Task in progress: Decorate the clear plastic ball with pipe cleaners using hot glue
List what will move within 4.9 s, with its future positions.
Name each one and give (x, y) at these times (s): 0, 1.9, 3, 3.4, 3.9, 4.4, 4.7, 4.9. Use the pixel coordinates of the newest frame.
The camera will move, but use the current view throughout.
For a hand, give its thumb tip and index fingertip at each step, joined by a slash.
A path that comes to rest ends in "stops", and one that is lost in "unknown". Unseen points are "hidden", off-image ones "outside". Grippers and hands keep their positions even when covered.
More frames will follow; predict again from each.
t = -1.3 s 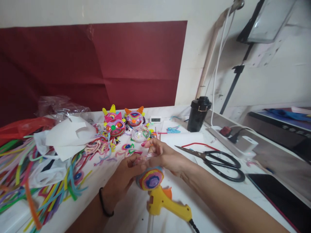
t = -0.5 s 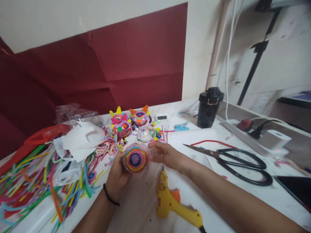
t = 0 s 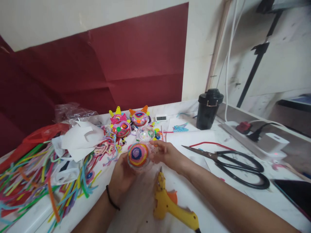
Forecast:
right hand: (146, 159)/(149, 146) (151, 152)/(154, 147) (156, 156)/(153, 141) (156, 156)/(153, 142) (155, 156)/(153, 144) (154, 159)/(153, 144) stops

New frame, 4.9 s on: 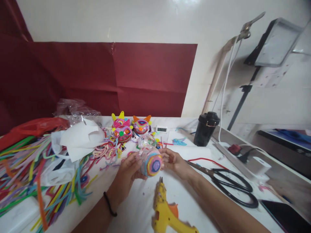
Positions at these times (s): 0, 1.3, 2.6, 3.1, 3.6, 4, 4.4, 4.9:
clear plastic ball with colorful pipe cleaner spiral: (151, 162) (132, 149) (147, 194) (130, 162) (125, 159) (128, 158) (136, 165) (139, 172)
yellow hot glue gun: (166, 214) (161, 209) (167, 214) stops
left hand: (144, 159)/(147, 155) (131, 151)/(127, 148) (150, 225)/(147, 232) (128, 179)/(122, 170) (122, 166)/(118, 159) (120, 160)/(117, 159) (127, 164)/(124, 158) (131, 166)/(128, 151)
right hand: (160, 168)/(158, 154) (168, 219)/(160, 198) unknown

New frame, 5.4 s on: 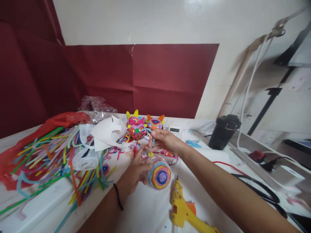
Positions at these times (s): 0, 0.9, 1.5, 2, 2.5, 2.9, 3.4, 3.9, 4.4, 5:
clear plastic ball with colorful pipe cleaner spiral: (158, 173) (153, 169) (151, 166) (154, 160) (164, 161) (172, 158) (163, 156) (165, 159) (172, 163) (167, 161)
yellow hot glue gun: (184, 211) (184, 211) (184, 211) (184, 211) (184, 211) (180, 204) (188, 205) (209, 194) (207, 186) (205, 178)
light blue pipe cleaner: (150, 137) (148, 126) (160, 91) (193, 142) (198, 168) stops
left hand: (155, 164)/(147, 146) (150, 161)/(149, 159) (146, 160)/(144, 153) (152, 158)/(147, 147) (163, 162)/(158, 156) (173, 160)/(167, 154) (163, 157)/(158, 155) (166, 162)/(162, 156) (172, 170)/(167, 162) (168, 164)/(164, 158)
right hand: (150, 132)/(151, 139) (160, 107)/(160, 111) (186, 88)/(182, 92) (194, 151)/(197, 158) (225, 193)/(215, 197) (197, 229)/(189, 202) (203, 226)/(189, 195) (218, 206)/(207, 190) unknown

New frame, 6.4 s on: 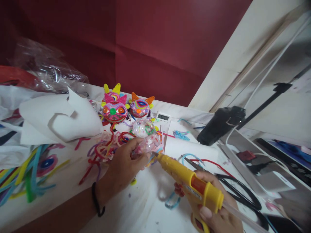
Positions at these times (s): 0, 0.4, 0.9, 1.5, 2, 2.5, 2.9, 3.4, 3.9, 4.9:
yellow hot glue gun: (191, 183) (189, 185) (185, 188) (185, 184) (184, 186) (181, 187) (183, 181) (184, 178) (183, 178) (182, 180)
right hand: (200, 201)/(186, 178) (198, 202)/(186, 180) (192, 207)/(184, 184) (191, 200)/(186, 180) (191, 202)/(187, 181) (191, 206)/(187, 183) (193, 200)/(189, 179) (200, 199)/(190, 176) (205, 202)/(191, 176) (202, 205)/(199, 182)

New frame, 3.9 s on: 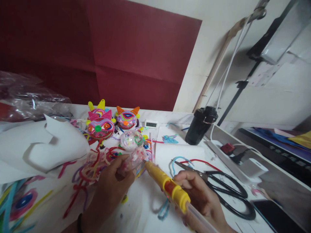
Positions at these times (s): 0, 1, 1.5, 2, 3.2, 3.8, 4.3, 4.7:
clear plastic ball with colorful pipe cleaner spiral: (135, 162) (135, 161) (134, 161) (136, 161) (133, 159) (130, 153) (132, 155) (133, 155)
yellow hot glue gun: (167, 186) (166, 189) (169, 181) (165, 197) (164, 212) outside outside outside
light blue pipe cleaner: (173, 170) (173, 170) (173, 170) (173, 170) (173, 170) (173, 170) (173, 175) (177, 196)
left hand: (132, 169)/(131, 160) (132, 169)/(130, 159) (131, 169)/(130, 163) (132, 170)/(132, 161) (130, 165)/(128, 156) (128, 157)/(126, 151) (131, 160)/(128, 151) (132, 161)/(130, 154)
right hand: (184, 206)/(175, 183) (181, 211)/(182, 187) (183, 201)/(183, 180) (186, 219)/(181, 194) (177, 226)/(179, 208) outside outside/(157, 223) (162, 206)/(159, 205)

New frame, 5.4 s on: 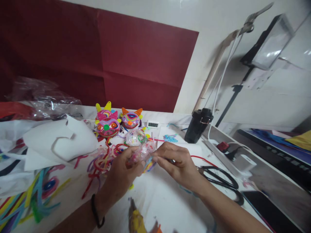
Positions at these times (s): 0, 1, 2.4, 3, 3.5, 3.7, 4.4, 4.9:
clear plastic ball with colorful pipe cleaner spiral: (144, 157) (144, 160) (145, 159) (145, 159) (146, 159) (146, 159) (149, 161) (150, 166)
light blue pipe cleaner: (187, 190) (192, 197) (190, 190) (191, 192) (195, 194) (196, 195) (195, 191) (195, 196)
left hand: (144, 161)/(144, 154) (145, 161)/(144, 154) (145, 166)/(143, 161) (145, 165)/(143, 159) (144, 166)/(143, 158) (145, 166)/(144, 159) (146, 166)/(143, 161) (147, 168)/(144, 162)
right hand: (155, 159)/(149, 159) (157, 162)/(149, 161) (151, 159)/(157, 160) (152, 160)/(160, 158) (154, 157)/(163, 157) (154, 157)/(163, 157) (156, 157)/(159, 142) (158, 159)/(154, 150)

